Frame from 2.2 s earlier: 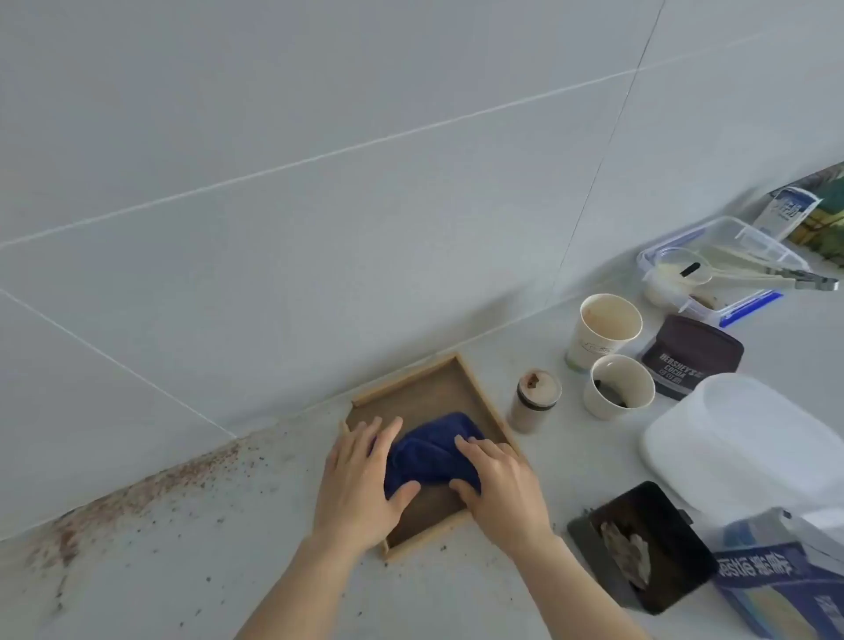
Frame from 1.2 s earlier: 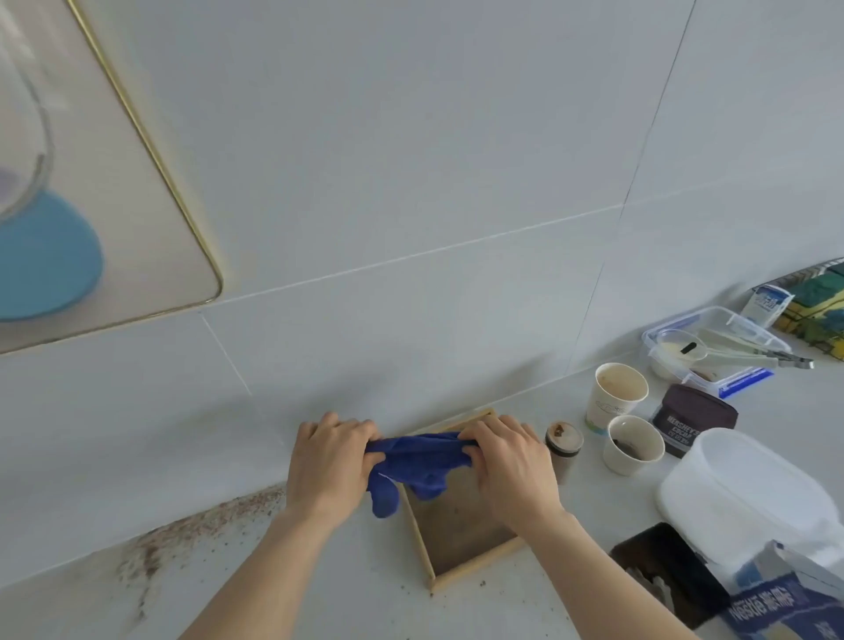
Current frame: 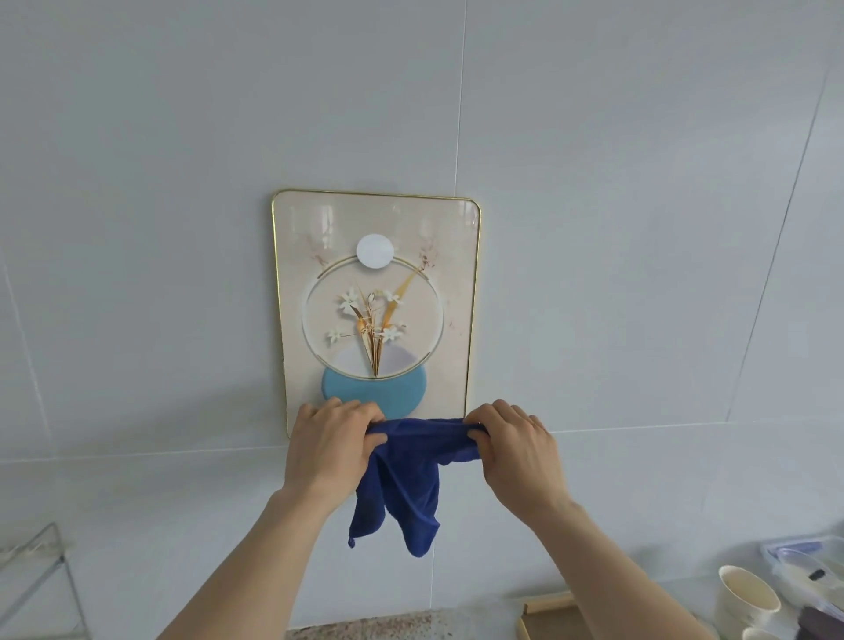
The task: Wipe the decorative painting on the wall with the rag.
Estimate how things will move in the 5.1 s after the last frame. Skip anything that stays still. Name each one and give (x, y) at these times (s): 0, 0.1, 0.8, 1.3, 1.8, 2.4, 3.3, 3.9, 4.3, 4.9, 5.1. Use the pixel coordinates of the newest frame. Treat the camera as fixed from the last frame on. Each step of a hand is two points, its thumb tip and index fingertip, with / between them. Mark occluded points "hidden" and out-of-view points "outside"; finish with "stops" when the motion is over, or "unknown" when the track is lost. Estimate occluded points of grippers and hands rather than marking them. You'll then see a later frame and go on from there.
dark blue rag: (409, 468) (409, 457) (475, 433) (465, 313) (462, 364) (488, 299) (436, 265) (439, 243) (437, 240) (437, 295) (447, 345)
left hand: (387, 420)/(381, 419) (391, 407)/(384, 403) (427, 383)/(427, 355) (416, 334)/(401, 293) (414, 333)/(402, 294) (414, 332)/(401, 291) (427, 322)/(382, 262) (427, 324)/(382, 262) (427, 323)/(381, 261) (417, 341)/(381, 261) (417, 340)/(390, 262)
right hand: (485, 431)/(474, 430) (486, 415)/(473, 415) (476, 375)/(469, 379) (466, 330)/(453, 303) (478, 373)/(457, 354) (493, 262)/(486, 255) (432, 281)/(422, 262) (437, 255)/(422, 243) (439, 255)/(421, 243) (455, 327)/(435, 318) (449, 342)/(430, 340)

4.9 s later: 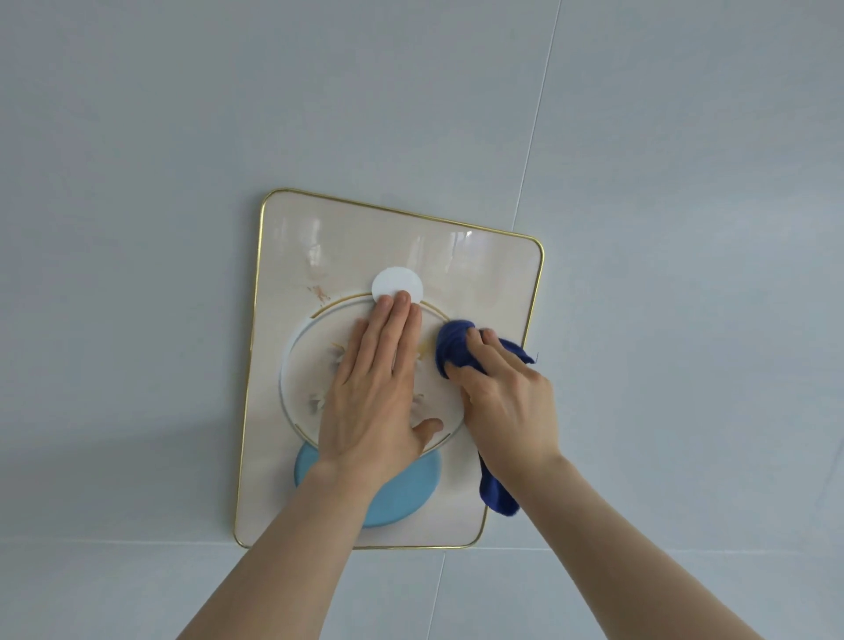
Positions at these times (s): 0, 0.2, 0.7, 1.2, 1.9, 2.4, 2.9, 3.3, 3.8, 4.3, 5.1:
dark blue rag: (472, 359) (480, 433) (392, 292) (346, 300) (332, 264) (338, 323) (326, 321) (336, 372) (370, 403) (396, 535) outside
left hand: (437, 420)/(405, 305) (440, 421)/(418, 308) (341, 388)/(245, 283) (336, 395)/(240, 287) (338, 391)/(241, 286) (336, 393)/(242, 287) (329, 381)/(239, 288) (325, 414)/(241, 290) (325, 421)/(239, 290) (293, 395)/(229, 286) (376, 557)/(400, 506)
right hand: (492, 406)/(467, 391) (482, 428)/(458, 423) (390, 301)/(393, 272) (337, 312)/(310, 291) (319, 266)/(304, 249) (343, 332)/(311, 322) (316, 333)/(291, 318) (341, 381)/(307, 369) (373, 408)/(355, 386) (368, 467)/(377, 433) (389, 544)/(421, 545)

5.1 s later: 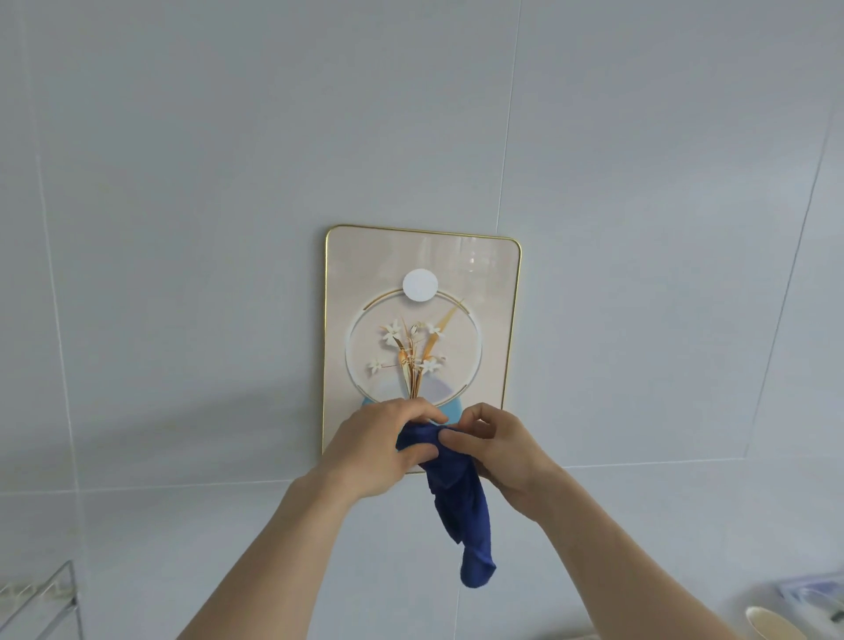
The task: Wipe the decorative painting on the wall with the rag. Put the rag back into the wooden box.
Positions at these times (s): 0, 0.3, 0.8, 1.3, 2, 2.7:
dark blue rag: (458, 488) (458, 494) (471, 482) (519, 503) (643, 631) outside
left hand: (433, 445)/(443, 416) (429, 430)/(433, 421) (421, 434)/(424, 431) (455, 465)/(455, 467) (589, 589)/(590, 587) outside
right hand: (440, 438)/(459, 437) (433, 480)/(443, 436) (495, 483)/(495, 477) (571, 494)/(560, 493) (670, 613)/(667, 610) outside

